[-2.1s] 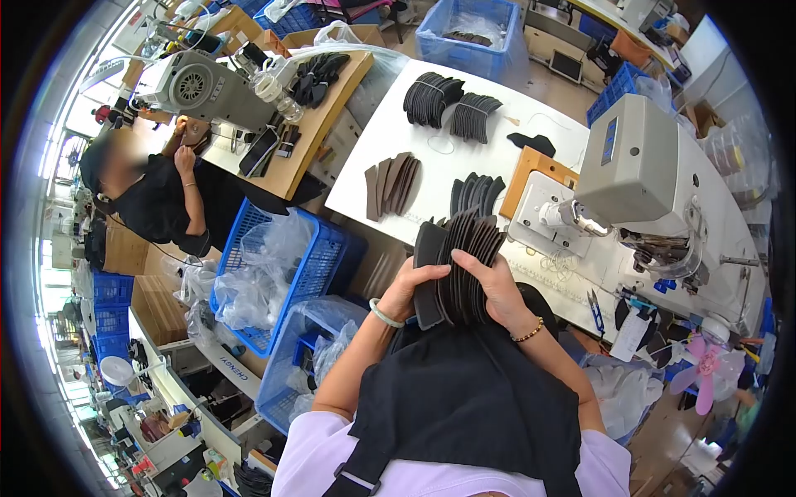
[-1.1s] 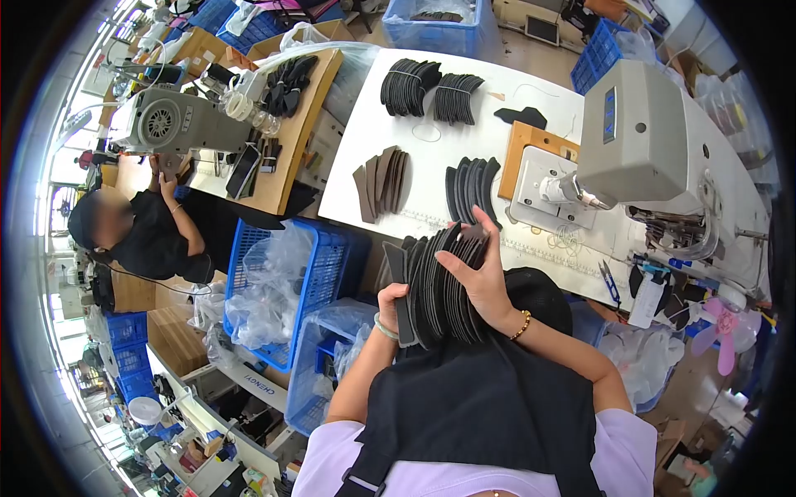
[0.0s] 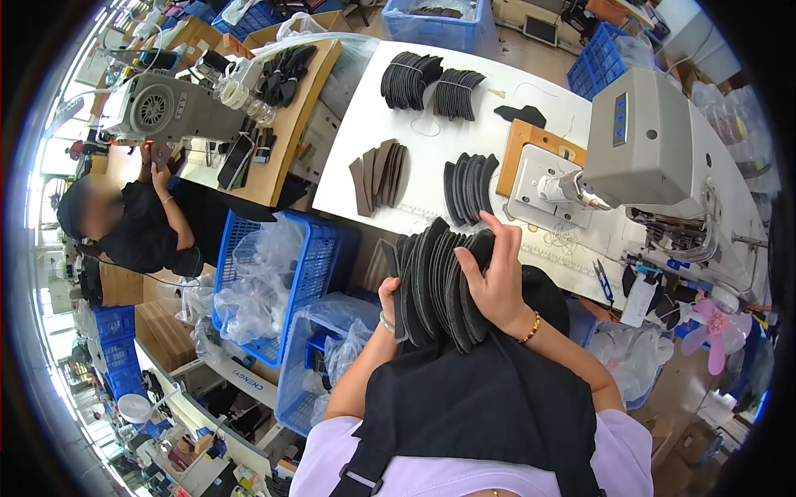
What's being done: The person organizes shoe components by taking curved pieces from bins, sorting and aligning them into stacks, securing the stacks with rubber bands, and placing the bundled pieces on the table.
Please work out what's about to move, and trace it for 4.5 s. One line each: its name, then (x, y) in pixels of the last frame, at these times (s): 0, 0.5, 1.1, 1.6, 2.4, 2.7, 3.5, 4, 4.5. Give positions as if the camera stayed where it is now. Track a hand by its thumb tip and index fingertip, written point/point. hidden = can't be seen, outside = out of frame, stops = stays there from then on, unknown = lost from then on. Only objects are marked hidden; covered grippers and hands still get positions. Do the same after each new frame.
stack of dark brown curved pieces: (448, 286) (458, 295) (469, 311) (465, 317) (451, 326) (455, 325) (463, 322) (471, 324) (476, 321)
small stack of dark grey curved pieces: (399, 290) (405, 300) (415, 321) (413, 332) (402, 343) (405, 342) (411, 338) (421, 346) (423, 345)
left hand: (390, 279)/(428, 254) (396, 293)/(434, 270) (411, 314)/(446, 285) (407, 327)/(439, 295) (401, 338)/(427, 297) (401, 339)/(430, 300) (411, 335)/(440, 301) (425, 346)/(447, 302) (431, 347)/(453, 303)
right hand: (452, 257)/(488, 214) (483, 283)/(503, 234) (484, 313)/(498, 255) (481, 322)/(500, 277) (470, 333)/(466, 278) (476, 324)/(484, 285) (483, 322)/(472, 288) (490, 322)/(481, 293) (499, 323)/(492, 294)

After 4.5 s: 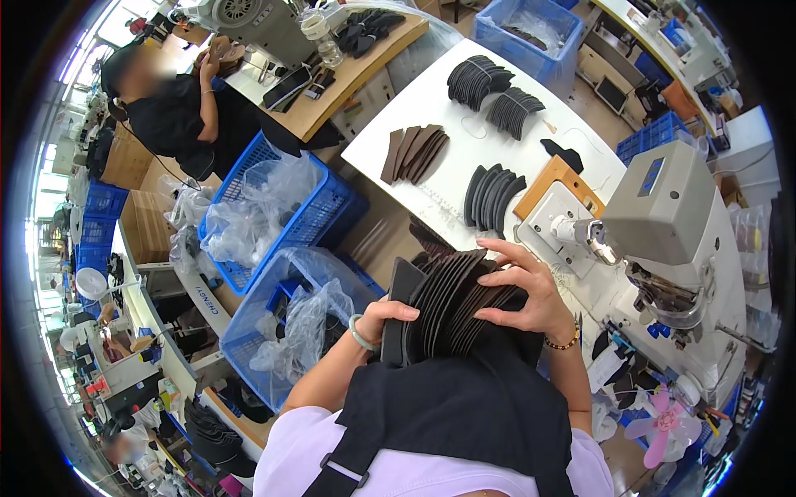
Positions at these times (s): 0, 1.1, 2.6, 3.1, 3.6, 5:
stack of dark brown curved pieces: (459, 306) (454, 311) (460, 307) (463, 302) (480, 273) (425, 258)
small stack of dark grey curved pieces: (399, 311) (397, 319) (400, 303) (406, 296) (422, 274) (385, 228)
left hand: (407, 313)/(442, 284) (409, 318)/(438, 296) (410, 294)/(449, 274) (426, 293)/(454, 265) (447, 272)/(455, 244) (399, 241)/(379, 226)
right hand: (480, 315)/(486, 283) (475, 318)/(475, 269) (491, 315)/(465, 265) (502, 268)/(493, 240) (474, 261)/(471, 244) (416, 231)/(404, 225)

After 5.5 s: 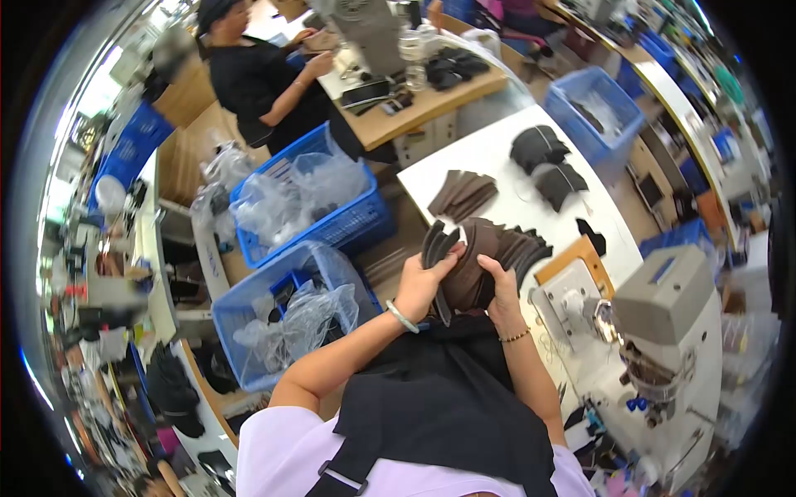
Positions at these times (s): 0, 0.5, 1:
stack of dark brown curved pieces: (474, 262) (528, 287) (542, 292)
small stack of dark grey curved pieces: (437, 261) (478, 247) (495, 219)
left hand: (455, 256)/(458, 246) (500, 241)/(503, 240) (497, 232)/(493, 202)
right hand: (482, 259)/(482, 243) (544, 279)/(524, 267) (554, 287)/(539, 278)

